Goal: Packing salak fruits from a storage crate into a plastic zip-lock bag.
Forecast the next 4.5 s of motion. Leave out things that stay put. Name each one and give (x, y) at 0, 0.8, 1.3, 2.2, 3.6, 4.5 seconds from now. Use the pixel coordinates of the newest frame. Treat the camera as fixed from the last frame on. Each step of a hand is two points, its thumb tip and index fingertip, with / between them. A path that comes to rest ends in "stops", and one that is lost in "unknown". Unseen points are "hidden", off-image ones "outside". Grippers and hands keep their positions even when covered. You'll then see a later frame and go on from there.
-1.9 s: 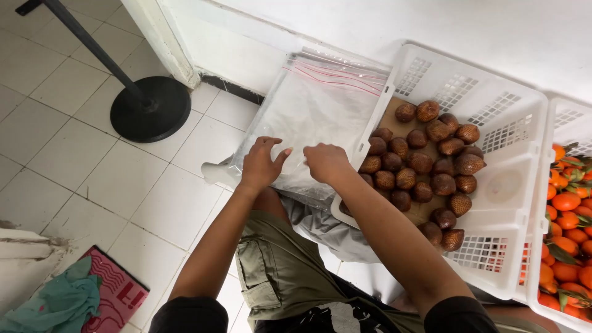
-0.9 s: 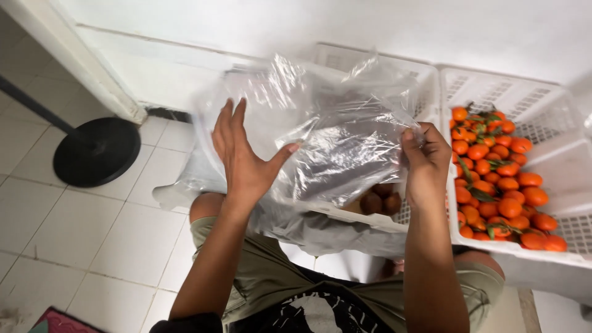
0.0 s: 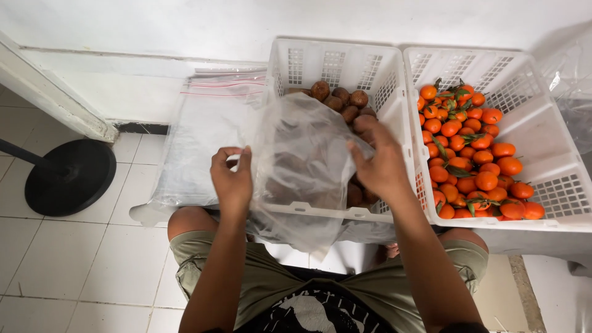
clear zip-lock bag: (301, 166) (317, 154) (323, 138) (333, 145) (337, 160) (344, 148)
left hand: (246, 151)/(245, 154) (276, 190)/(283, 181) (290, 171)/(295, 167) (331, 160)/(333, 166) (303, 148)/(313, 158) (325, 153)/(291, 133)
right hand: (350, 142)/(357, 121) (333, 207)/(328, 198) (362, 165)/(355, 155) (348, 159)/(348, 160) (376, 144)/(374, 148) (390, 127)/(378, 138)

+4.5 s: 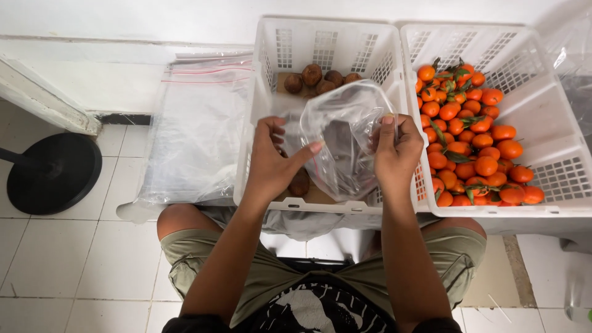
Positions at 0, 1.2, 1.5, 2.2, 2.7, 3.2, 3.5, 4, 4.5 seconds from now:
clear zip-lock bag: (340, 139) (313, 149) (325, 146) (333, 148) (328, 148) (320, 129) (316, 119) (316, 136) (320, 122)
left hand: (319, 146)/(282, 124) (287, 146)/(283, 132) (279, 150)/(273, 142) (297, 159)/(305, 126) (284, 154)/(287, 118) (281, 145)/(281, 101) (287, 144)/(281, 101) (280, 155)/(277, 113) (278, 138)/(274, 96)
right hand: (389, 115)/(377, 126) (331, 173)/(360, 141) (391, 148)/(387, 135) (360, 145)/(362, 140) (352, 189)/(329, 126) (328, 156)/(320, 124) (337, 140)/(338, 102) (336, 142)/(340, 112) (371, 132)/(371, 98)

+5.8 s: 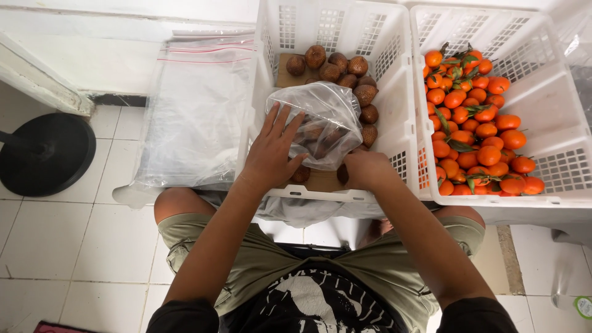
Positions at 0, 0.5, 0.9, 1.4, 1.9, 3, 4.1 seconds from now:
clear zip-lock bag: (316, 122) (313, 116) (314, 118) (304, 110) (303, 105) (302, 94) (305, 94)
brown salak fruit: (344, 174) (344, 172) (314, 126) (316, 114) (292, 119) stops
left hand: (305, 156)/(303, 114) (291, 144)/(291, 97) (289, 145)/(295, 99) (279, 149)/(293, 100) (275, 149)/(290, 100) (312, 149)/(310, 147) (307, 161)/(311, 142)
right hand: (345, 188)/(345, 168) (340, 182)/(348, 165) (311, 140)/(314, 113) (323, 126)/(315, 89) (320, 125)/(310, 99) (330, 163)/(319, 141) (318, 184)/(320, 157)

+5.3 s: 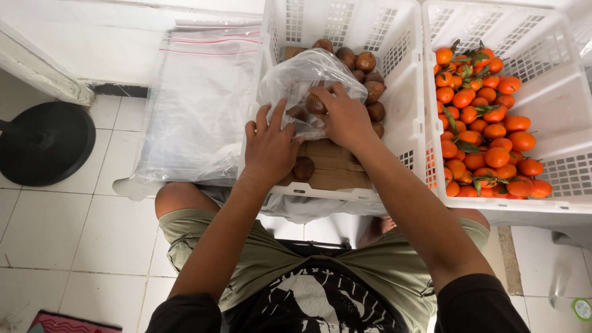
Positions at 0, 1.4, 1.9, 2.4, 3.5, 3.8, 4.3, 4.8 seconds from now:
brown salak fruit: (302, 168) (304, 171) (321, 175) (314, 141) (323, 86) stops
left hand: (299, 140)/(293, 132) (295, 149)/(300, 148) (295, 153)/(301, 152) (321, 157)/(316, 121) (292, 145)/(293, 134) (289, 140)/(291, 136) (298, 135)/(294, 128) (285, 161)/(284, 152)
right hand: (321, 117)/(309, 93) (307, 180)/(302, 166) (328, 189)/(316, 162) (318, 123)/(311, 133) (339, 98)/(333, 85) (337, 113)/(333, 103) (337, 118)/(330, 113) (306, 171)/(290, 152)

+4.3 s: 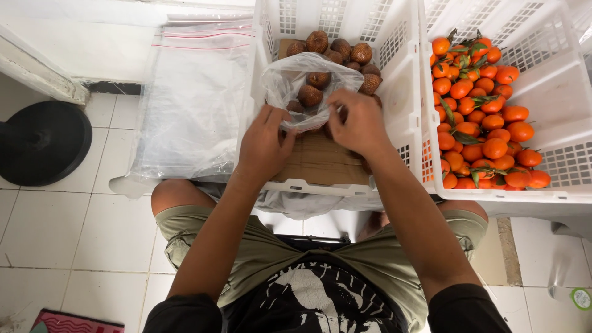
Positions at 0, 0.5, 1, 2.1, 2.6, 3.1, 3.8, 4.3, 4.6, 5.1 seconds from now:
brown salak fruit: (358, 147) (358, 147) hidden (346, 125) (323, 77) (300, 92) (306, 104) (308, 87) stops
left hand: (293, 130)/(288, 122) (281, 156)/(280, 147) (285, 164)/(285, 143) (351, 134)/(339, 120) (304, 75)/(309, 81) (289, 109)/(278, 96) (287, 115)/(283, 99) (277, 107)/(272, 87) (276, 105)/(273, 86) (288, 113)/(268, 89)
right hand: (332, 112)/(324, 106) (301, 166)/(286, 147) (322, 164)/(318, 145) (348, 137)/(343, 116) (324, 88)/(328, 60) (304, 101)/(301, 78) (319, 116)/(310, 86) (307, 106)/(301, 99) (341, 74)/(351, 41) (349, 79)/(344, 73)

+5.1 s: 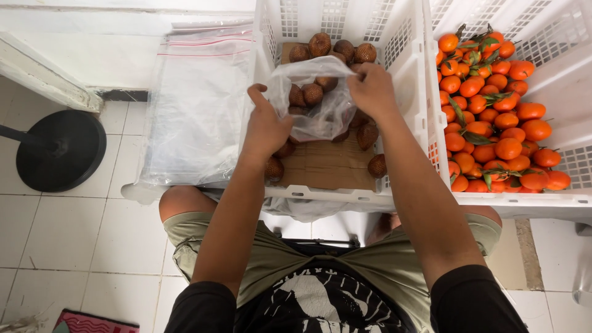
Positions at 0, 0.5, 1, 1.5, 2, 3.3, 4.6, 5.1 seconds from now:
clear zip-lock bag: (313, 98) (336, 86) (339, 108) (337, 82) (336, 119) (342, 129) (338, 151) (352, 179)
left hand: (289, 118)/(269, 94) (256, 70)/(261, 48) (304, 106)/(309, 107) (271, 58)/(271, 58) (271, 101)/(273, 100) (249, 119)/(255, 111) (235, 144)/(240, 144) (298, 173)/(298, 175)
right hand: (351, 80)/(347, 74) (429, 51)/(434, 63) (379, 80)/(405, 82) (429, 60)/(445, 12) (418, 111)/(426, 71) (466, 91)/(467, 95) (466, 131)/(470, 129) (378, 177)/(377, 146)

